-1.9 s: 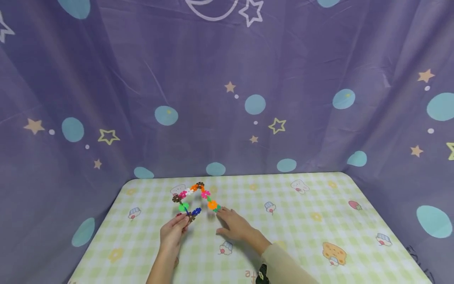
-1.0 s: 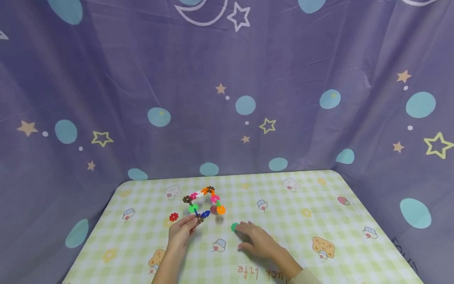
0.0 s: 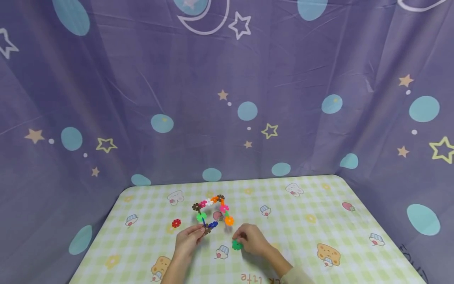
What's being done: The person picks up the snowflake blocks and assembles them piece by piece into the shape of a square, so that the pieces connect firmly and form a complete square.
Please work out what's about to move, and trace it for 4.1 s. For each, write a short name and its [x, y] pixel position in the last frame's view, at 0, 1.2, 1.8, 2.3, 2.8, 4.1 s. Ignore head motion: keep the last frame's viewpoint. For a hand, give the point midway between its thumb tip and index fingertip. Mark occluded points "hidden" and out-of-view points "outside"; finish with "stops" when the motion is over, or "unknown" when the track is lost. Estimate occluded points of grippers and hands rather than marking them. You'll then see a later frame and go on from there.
multicolored snowflake block frame: [213, 214] [216, 217] [218, 220] [220, 218] [213, 212] [183, 201]
green snowflake block: [237, 245] [227, 227] [225, 229] [226, 230] [220, 223] [191, 209]
red snowflake block: [176, 223] [176, 223] [176, 223] [176, 223] [176, 223] [188, 230]
left hand: [199, 227] [202, 231] [203, 232] [204, 233] [197, 226] [169, 216]
right hand: [230, 240] [223, 224] [222, 225] [222, 227] [215, 218] [181, 242]

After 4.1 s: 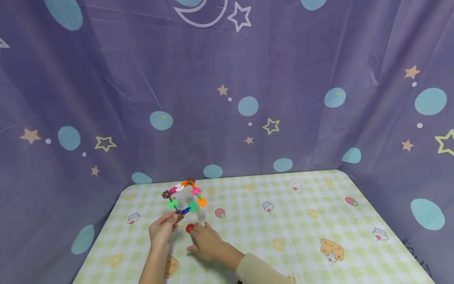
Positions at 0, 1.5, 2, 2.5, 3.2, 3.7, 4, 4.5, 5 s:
multicolored snowflake block frame: [184, 199] [208, 206] [211, 209] [218, 214] [225, 217] [227, 219] [228, 218] [227, 213] [224, 212]
green snowflake block: [193, 207] [215, 216] [218, 219] [224, 224] [230, 229] [231, 230] [231, 231] [231, 226] [227, 224]
red snowflake block: [190, 228] [256, 230] [257, 231] [249, 230] [240, 227] [240, 229] [239, 231] [240, 225] [236, 222]
left hand: [171, 214] [192, 221] [195, 223] [202, 227] [208, 230] [209, 231] [210, 230] [210, 226] [207, 225]
right hand: [183, 240] [251, 231] [251, 233] [244, 229] [236, 225] [235, 229] [234, 231] [238, 221] [237, 223]

